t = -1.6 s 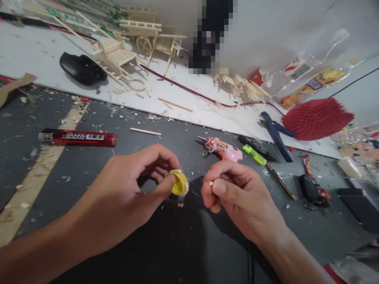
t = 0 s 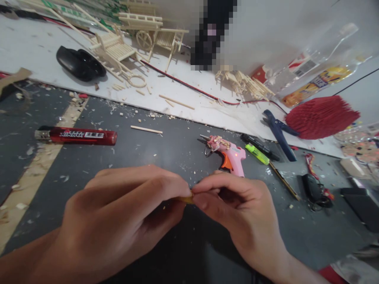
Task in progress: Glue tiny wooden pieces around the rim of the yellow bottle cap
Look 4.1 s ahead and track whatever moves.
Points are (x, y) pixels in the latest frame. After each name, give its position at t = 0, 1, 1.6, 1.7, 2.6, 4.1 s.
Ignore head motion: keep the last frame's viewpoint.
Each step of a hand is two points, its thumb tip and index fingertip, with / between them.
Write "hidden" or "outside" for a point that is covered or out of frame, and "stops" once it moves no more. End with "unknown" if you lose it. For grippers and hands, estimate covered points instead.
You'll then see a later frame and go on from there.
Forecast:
yellow bottle cap: (186, 200) (190, 201) (188, 201) (188, 203) hidden (179, 188)
pink hot glue gun: (229, 153) (229, 153) (229, 153) (229, 153) (229, 153) (281, 152)
left hand: (173, 181)/(186, 200) (174, 184)/(185, 205) (176, 185)/(184, 204) (180, 185)/(187, 201) unknown
right hand: (179, 207)/(190, 199) (194, 194)/(195, 202) (192, 193)/(194, 207) (191, 193)/(191, 207) (232, 157)/(237, 174) (276, 165)/(256, 161)

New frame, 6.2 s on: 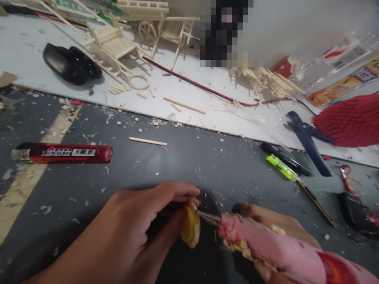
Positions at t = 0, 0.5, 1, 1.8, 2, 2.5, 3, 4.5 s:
yellow bottle cap: (190, 225) (187, 214) (172, 191) (181, 201) (182, 201) (185, 208) (187, 211) (199, 251)
tiny wooden piece: hidden hidden (220, 262) (235, 270) (241, 273) (257, 282) hidden (211, 262)
left hand: (189, 207)/(203, 200) (188, 195)/(193, 187) (181, 183)/(170, 168) (180, 190)/(179, 180) (179, 189)/(178, 180) (184, 195)/(185, 188) (181, 196)/(185, 191) (175, 235)/(192, 258)

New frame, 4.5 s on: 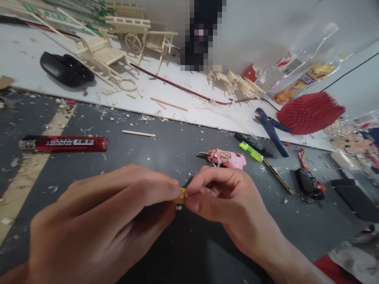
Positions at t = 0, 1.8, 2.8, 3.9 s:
pink hot glue gun: (229, 159) (229, 159) (229, 159) (254, 170)
right hand: (172, 223)/(192, 193) (189, 194)/(188, 204) (185, 194)/(185, 205) (251, 177)/(248, 179)

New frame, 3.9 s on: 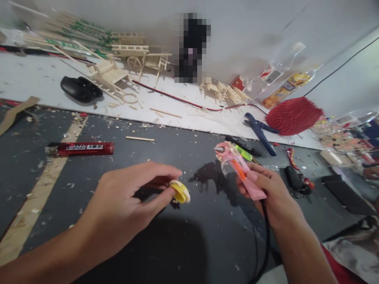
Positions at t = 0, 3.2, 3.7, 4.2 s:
yellow bottle cap: (180, 192) (175, 189) (176, 188) (171, 179)
pink hot glue gun: (239, 166) hidden (229, 176) (215, 162)
left hand: (171, 184)/(180, 180) (171, 181)/(180, 174) (174, 181)/(181, 177) (167, 173)/(169, 166)

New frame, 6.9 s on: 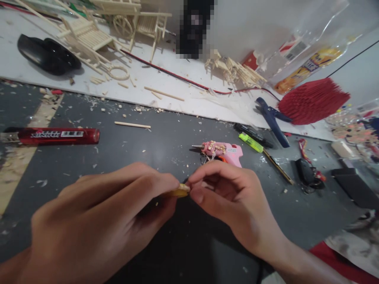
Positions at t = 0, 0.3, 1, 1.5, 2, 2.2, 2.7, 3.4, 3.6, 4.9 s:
yellow bottle cap: hidden (180, 195) (182, 188) (183, 183) (184, 181) (181, 192) (178, 198) (177, 199) (178, 198) (180, 202)
right hand: (181, 196)/(188, 187) (184, 194)/(186, 199) (182, 203)/(188, 190) (187, 189)/(190, 186) (189, 186)/(192, 185) (190, 191)/(186, 195) (193, 193)/(186, 215) (195, 196)/(192, 232) (194, 196)/(190, 228) (200, 198)/(189, 218)

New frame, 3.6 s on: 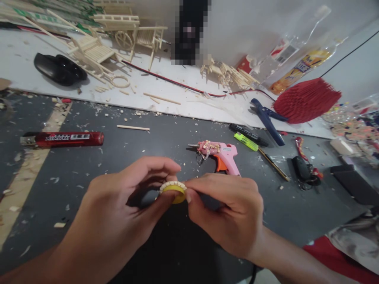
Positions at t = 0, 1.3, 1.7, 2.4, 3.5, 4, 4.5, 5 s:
yellow bottle cap: (174, 192) (175, 195) (177, 194) (175, 192) (174, 188) (175, 187) (182, 194) (191, 199)
left hand: (182, 186)/(176, 172) (182, 184)/(173, 170) (177, 188)/(170, 172) (169, 190)/(160, 172) (192, 198)/(180, 190) (185, 198)/(177, 186) (183, 197)/(179, 195) (188, 189)/(190, 196)
right hand: (188, 189)/(185, 218) (193, 192)/(184, 209) (196, 191)/(182, 202) (193, 190)/(179, 198) (183, 197)/(180, 204) (187, 193)/(183, 202) (185, 196)/(182, 198) (189, 201)/(190, 205)

